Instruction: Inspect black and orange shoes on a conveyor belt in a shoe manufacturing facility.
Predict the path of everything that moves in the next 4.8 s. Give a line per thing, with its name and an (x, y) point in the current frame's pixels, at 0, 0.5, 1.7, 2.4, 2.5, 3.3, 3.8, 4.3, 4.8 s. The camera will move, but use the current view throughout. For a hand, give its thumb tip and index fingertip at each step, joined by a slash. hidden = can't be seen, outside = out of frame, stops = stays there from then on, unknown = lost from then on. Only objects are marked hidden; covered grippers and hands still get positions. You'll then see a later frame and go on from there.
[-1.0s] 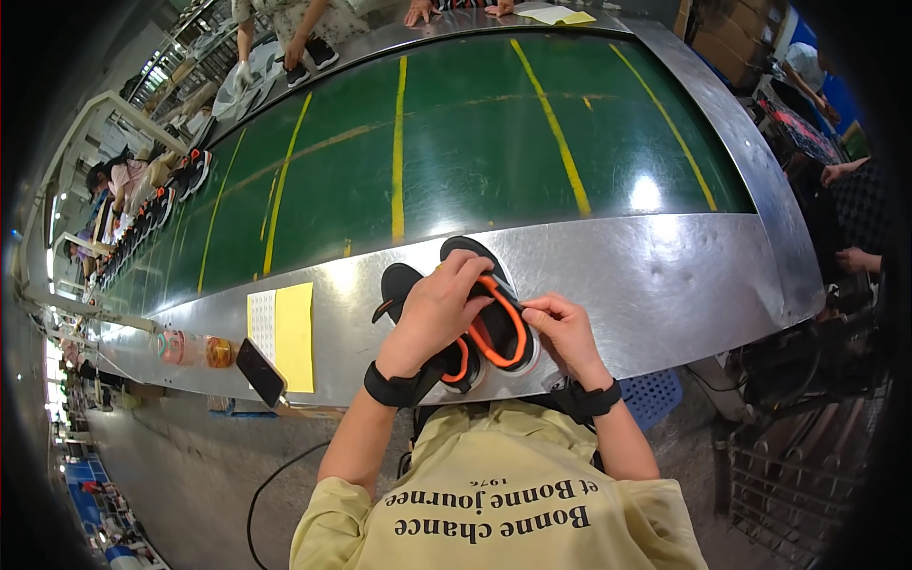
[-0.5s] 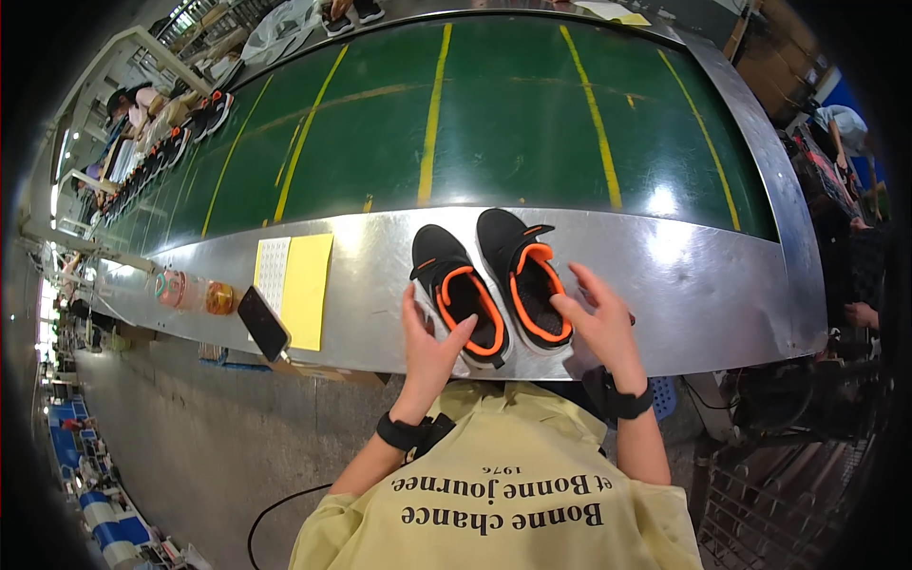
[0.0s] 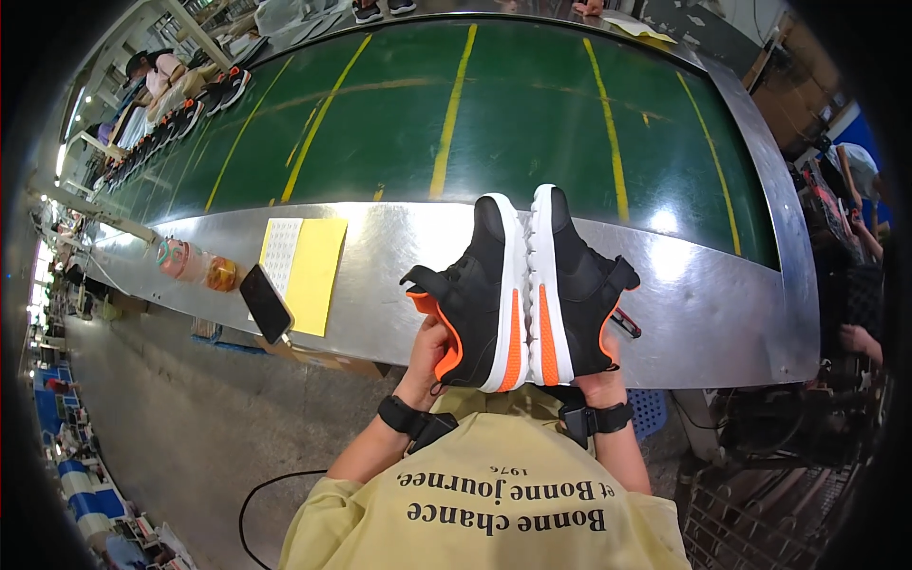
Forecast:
black and orange sneaker: (477, 296) (480, 278) (514, 287) (521, 292) (522, 293) (519, 289) (522, 291) (524, 293) (516, 283)
black and orange sneaker: (573, 292) (577, 277) (587, 256) stops
small black thread snips: (626, 323) (626, 323) (593, 289) (587, 313) (586, 313) (583, 302) (610, 307) (588, 318) (585, 301)
left hand: (453, 324)/(456, 301) (451, 305)/(458, 287) (464, 341)/(472, 281) (482, 344)/(477, 283) (482, 343)/(477, 282) (477, 348)/(476, 284) (480, 349)/(479, 287) (480, 352)/(481, 289) (467, 338)/(466, 278)
right hand: (592, 323)/(570, 298) (596, 317)/(583, 286) (578, 305)/(595, 260) (565, 324)/(583, 292) (564, 324)/(581, 295) (571, 316)/(574, 296) (588, 313)/(603, 295) (564, 320)/(578, 302) (575, 310)/(581, 293)

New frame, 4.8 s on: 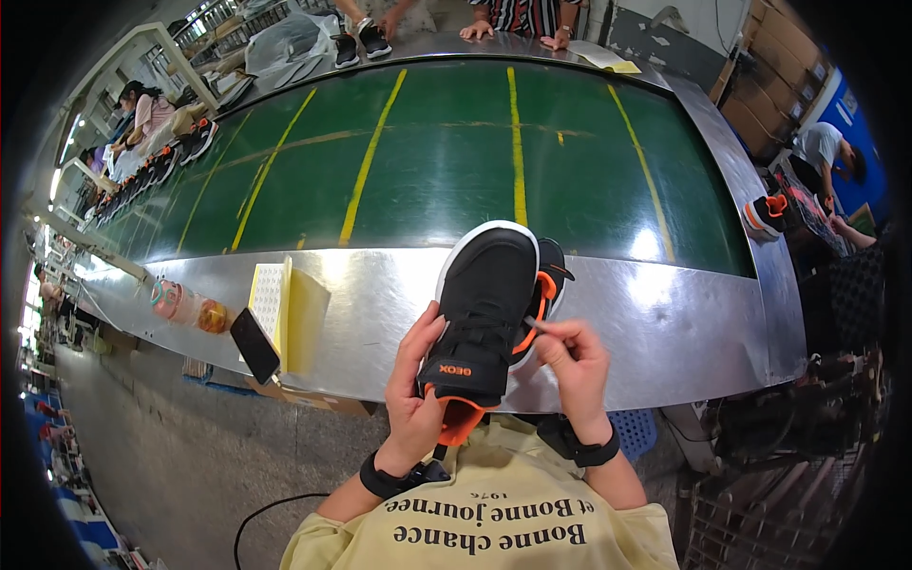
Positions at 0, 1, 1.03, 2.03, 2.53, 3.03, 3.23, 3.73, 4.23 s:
black and orange sneaker: (482, 319) (489, 234) (511, 214) (493, 90) stops
black and orange sneaker: (547, 289) (522, 270) (542, 252) (548, 92) stops
small black thread snips: (546, 331) (589, 329) (590, 329) hidden hidden hidden hidden hidden hidden
left hand: (440, 370)/(436, 317) (442, 341)/(442, 327) (444, 343)/(445, 329) (468, 349)/(466, 334) (453, 320)/(458, 322) (454, 313)/(458, 316) stops
right hand: (537, 339)/(542, 323) (537, 273)/(546, 265) (553, 246)/(564, 245) (560, 226)/(549, 204) (596, 322)/(609, 311) (554, 305)/(562, 301) (542, 290)/(548, 290) (590, 275)/(581, 275) (600, 276)/(581, 269)

